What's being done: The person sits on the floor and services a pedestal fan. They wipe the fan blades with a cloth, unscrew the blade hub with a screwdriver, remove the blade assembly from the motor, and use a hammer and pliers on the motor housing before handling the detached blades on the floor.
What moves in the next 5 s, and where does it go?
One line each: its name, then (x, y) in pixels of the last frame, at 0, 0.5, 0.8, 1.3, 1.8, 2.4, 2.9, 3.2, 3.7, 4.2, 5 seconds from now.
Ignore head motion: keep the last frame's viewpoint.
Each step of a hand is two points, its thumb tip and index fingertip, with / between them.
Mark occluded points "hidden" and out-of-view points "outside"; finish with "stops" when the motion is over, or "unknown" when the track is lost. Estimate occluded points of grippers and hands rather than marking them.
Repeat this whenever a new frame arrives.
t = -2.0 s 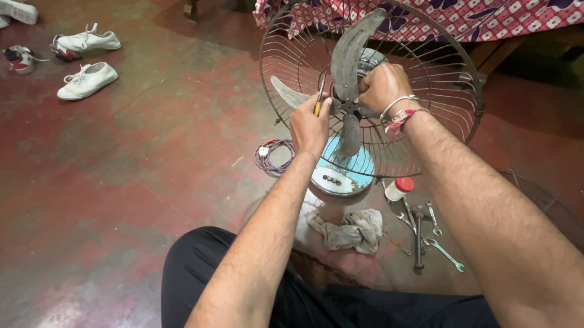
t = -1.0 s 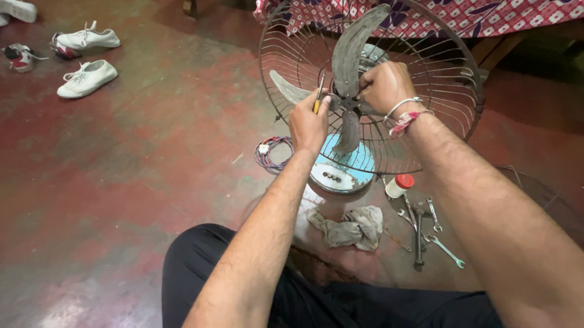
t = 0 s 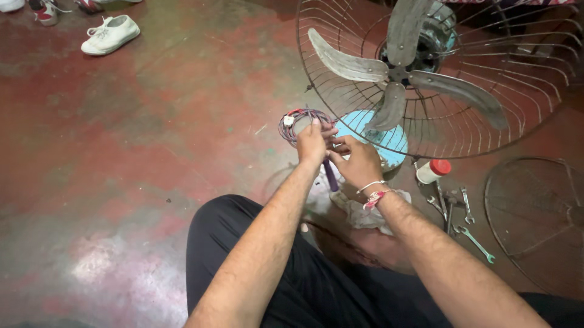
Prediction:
purple and yellow screwdriver: (327, 162) (302, 156) (262, 164) (245, 181) (315, 167) (292, 172) (276, 165) (295, 170) (343, 173) (377, 204) (410, 202)
grey cloth rag: (365, 211) (365, 211) (365, 211) (365, 211) (365, 211) (365, 211) (365, 211) (365, 211) (365, 211) (376, 213) (398, 226)
small dark screw: (169, 200) (169, 200) (162, 198) (152, 195) (225, 139) (237, 151) (245, 158) stops
small dark screw: hidden hidden hidden (321, 181) hidden hidden (261, 160) stops
left hand: (315, 117)/(331, 125) (278, 126)/(274, 128) (196, 151)/(198, 149) (178, 200)/(171, 199) (251, 150)/(248, 142) (258, 162)/(258, 159) (252, 171)/(247, 160) (242, 173)/(249, 160) (319, 149)/(315, 147) (354, 208)/(352, 197) (374, 228)/(376, 208)
right hand: (329, 153)/(335, 144) (300, 158)/(302, 154) (263, 166)/(263, 161) (247, 183)/(248, 179) (301, 170)/(310, 167) (282, 175)/(287, 171) (264, 171)/(268, 160) (290, 171)/(292, 169) (343, 176)/(341, 174) (376, 205)/(377, 201) (408, 206)/(414, 204)

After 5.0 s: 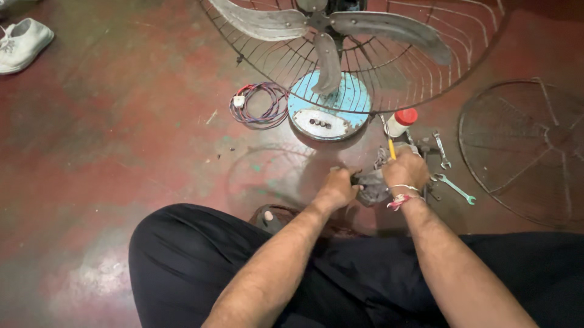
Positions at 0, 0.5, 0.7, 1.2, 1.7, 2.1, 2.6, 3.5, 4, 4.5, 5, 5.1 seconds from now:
purple and yellow screwdriver: (392, 155) (387, 162) (363, 166) (379, 174) (378, 174) (378, 174) (378, 174) (378, 174) (378, 174) (378, 174) (373, 180) (372, 181)
grey cloth rag: (379, 182) (405, 166) (407, 175) (407, 175) (407, 175) (407, 175) (407, 175) (407, 175) (407, 175) (407, 175) (398, 165) (394, 164)
blue pedestal fan with rear cage: (339, 23) (339, 23) (339, 23) (339, 23) outside outside outside (311, 29) (314, 24) (312, 45) stops
grey four-blade fan propeller: (318, 21) (318, 21) (318, 21) (318, 21) (318, 21) (317, 10) outside (260, 18) (270, 56) stops
left hand: (360, 188)/(359, 169) (347, 172)/(344, 162) (345, 173)/(342, 165) (344, 151)/(327, 133) (347, 78)/(297, 57) (367, 75)/(311, 53) (323, 79)/(283, 45) (286, 53)/(285, 32) (256, 93)/(262, 96) (329, 186)/(322, 190) (368, 200)/(377, 193) (368, 205)/(377, 197)
right hand: (390, 159)/(396, 156) (383, 166)/(386, 163) (358, 167)/(364, 163) (367, 144)/(377, 138) (416, 59)/(374, 56) (403, 84)/(372, 73) (355, 108)/(334, 89) (316, 93)/(298, 71) (322, 107)/(318, 90) (376, 149)/(379, 144) (386, 164)/(392, 159) (390, 160)/(393, 157)

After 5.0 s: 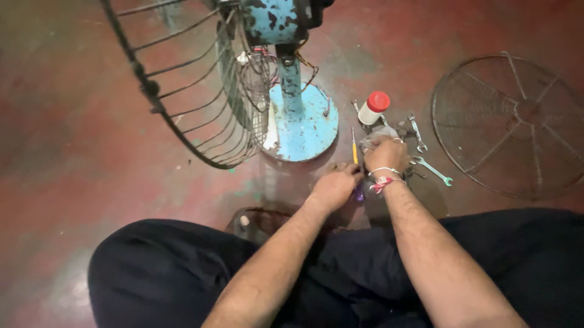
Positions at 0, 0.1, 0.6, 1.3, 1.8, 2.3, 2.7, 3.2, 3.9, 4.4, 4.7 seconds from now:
purple and yellow screwdriver: (356, 164) (356, 164) (349, 166) (343, 169) (349, 175) (347, 197) (356, 141) outside outside outside outside
grey cloth rag: (380, 146) (377, 146) (375, 162) (375, 162) (375, 162) (370, 165) (405, 223) stops
dark metal hammer: (402, 134) (402, 134) (402, 139) (412, 134) (406, 138) (380, 138) (377, 106) (386, 21) outside outside outside
left hand: (353, 184)/(362, 176) (354, 189)/(363, 181) (348, 182)/(356, 175) (358, 191)/(363, 184) (355, 198)/(363, 190) (366, 206)/(372, 203) (348, 151)/(361, 129) outside outside outside outside
right hand: (368, 146)/(374, 140) (372, 141)/(375, 138) (402, 145)/(409, 144) (407, 131)/(413, 135) (398, 132)/(403, 136) (374, 129)/(374, 136) (379, 105)/(372, 101) (387, 34)/(381, 28) outside outside outside

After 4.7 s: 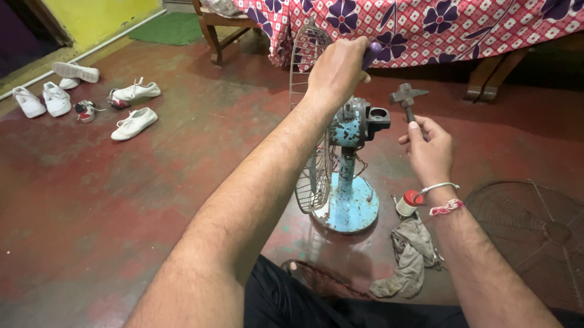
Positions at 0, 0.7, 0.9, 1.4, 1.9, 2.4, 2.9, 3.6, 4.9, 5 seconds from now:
dark metal hammer: (409, 114) (407, 121) (406, 123) (425, 81) (415, 44) (405, 49) (411, 40) (432, 23) (438, 20) (432, 26)
left hand: (365, 76)/(361, 52) (365, 77)/(361, 52) (364, 78)/(362, 54) (364, 81)/(356, 71) stops
right hand: (412, 124)/(407, 119) (409, 130)/(404, 126) (409, 133)/(403, 130) (422, 92)/(416, 90) (423, 48)/(414, 41) (420, 45)/(418, 37) (418, 43)/(410, 44) (432, 36)/(426, 37) (435, 31)/(429, 32) (423, 40)/(419, 44)

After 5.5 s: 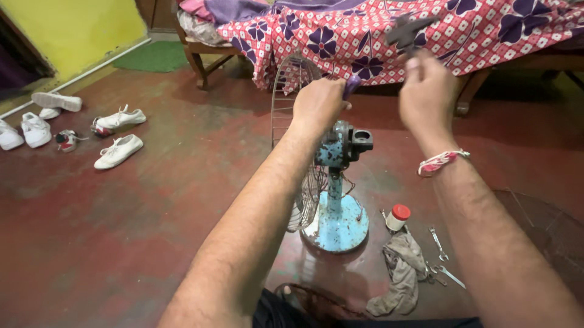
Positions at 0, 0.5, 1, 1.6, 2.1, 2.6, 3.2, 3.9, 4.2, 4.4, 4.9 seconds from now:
purple and yellow screwdriver: (349, 87) (348, 88) (343, 96) (331, 117) (330, 118) (329, 122) (328, 122) (344, 105) (346, 104) (347, 104) (351, 100)
dark metal hammer: (410, 51) (410, 56) (356, 75) (362, 74) (362, 77) (361, 82) (358, 84) (360, 83) (362, 82) (363, 82) (383, 83)
grey four-blade fan propeller: (294, 214) (294, 214) (294, 214) (295, 150) (299, 147) (295, 151) (300, 150) (292, 214) stops
left hand: (348, 106)/(338, 94) (349, 105)/(339, 94) (341, 97)/(337, 98) (297, 124)/(289, 128) (286, 178)/(296, 170) (288, 130)/(292, 139) (283, 157)/(281, 155) (332, 98)/(330, 99) (338, 96)/(334, 100) (336, 97)/(334, 102) (346, 113)/(340, 104)
right hand: (400, 68)/(394, 68) (402, 76)/(396, 76) (341, 76)/(347, 86) (346, 77)/(356, 93) (348, 79)/(357, 93) (348, 84)/(356, 95) (345, 86)/(354, 98) (346, 86)/(358, 96) (349, 85)/(359, 95) (350, 84)/(360, 94) (387, 85)/(383, 97)

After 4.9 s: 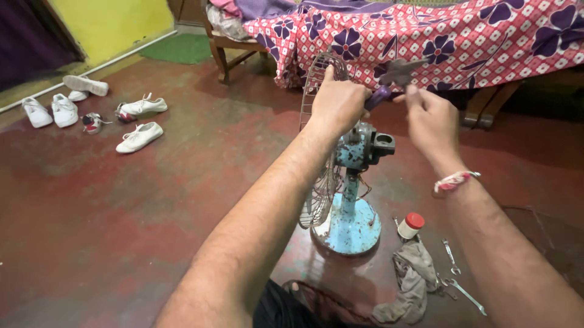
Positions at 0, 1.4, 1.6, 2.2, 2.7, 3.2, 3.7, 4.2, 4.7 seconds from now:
purple and yellow screwdriver: (372, 101) (375, 93) (373, 93) (373, 97) (377, 113) (420, 118) (407, 186) (393, 262) (388, 264)
dark metal hammer: (406, 87) (413, 76) (406, 80) (409, 80) (409, 106) (423, 145) (426, 209) (406, 271) (400, 266)
left hand: (366, 114)/(361, 104) (366, 109)/(361, 99) (369, 110)/(363, 99) (363, 113)/(357, 105) (378, 123)/(368, 115) (426, 128)/(417, 110) (419, 193)/(405, 191) (381, 280)/(381, 267) (378, 280)/(380, 269)
right hand: (410, 88)/(405, 100) (424, 75)/(426, 90) (421, 77)/(425, 89) (422, 77)/(427, 94) (410, 104)/(407, 122) (411, 145)/(409, 148) (411, 206)/(407, 203) (392, 262)/(389, 264) (391, 261)/(388, 270)

